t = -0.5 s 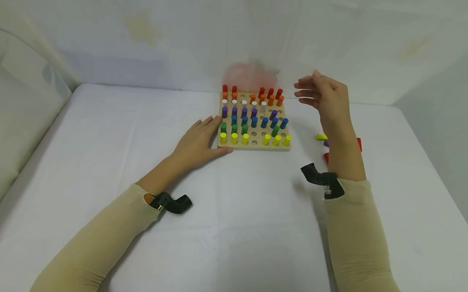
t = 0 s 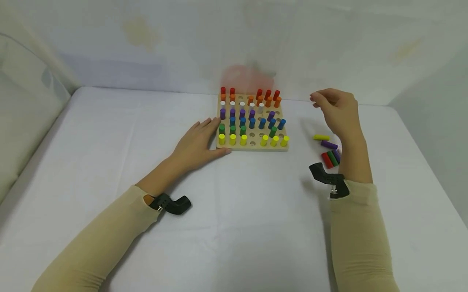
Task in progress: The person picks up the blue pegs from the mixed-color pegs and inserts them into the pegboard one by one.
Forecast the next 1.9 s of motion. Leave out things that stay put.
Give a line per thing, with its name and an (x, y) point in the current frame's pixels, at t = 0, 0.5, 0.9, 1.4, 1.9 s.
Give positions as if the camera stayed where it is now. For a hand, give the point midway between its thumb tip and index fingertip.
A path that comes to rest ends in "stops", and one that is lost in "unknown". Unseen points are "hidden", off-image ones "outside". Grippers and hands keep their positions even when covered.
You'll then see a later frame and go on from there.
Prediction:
right hand: (309, 94) (331, 120) (335, 128) (324, 123) unknown

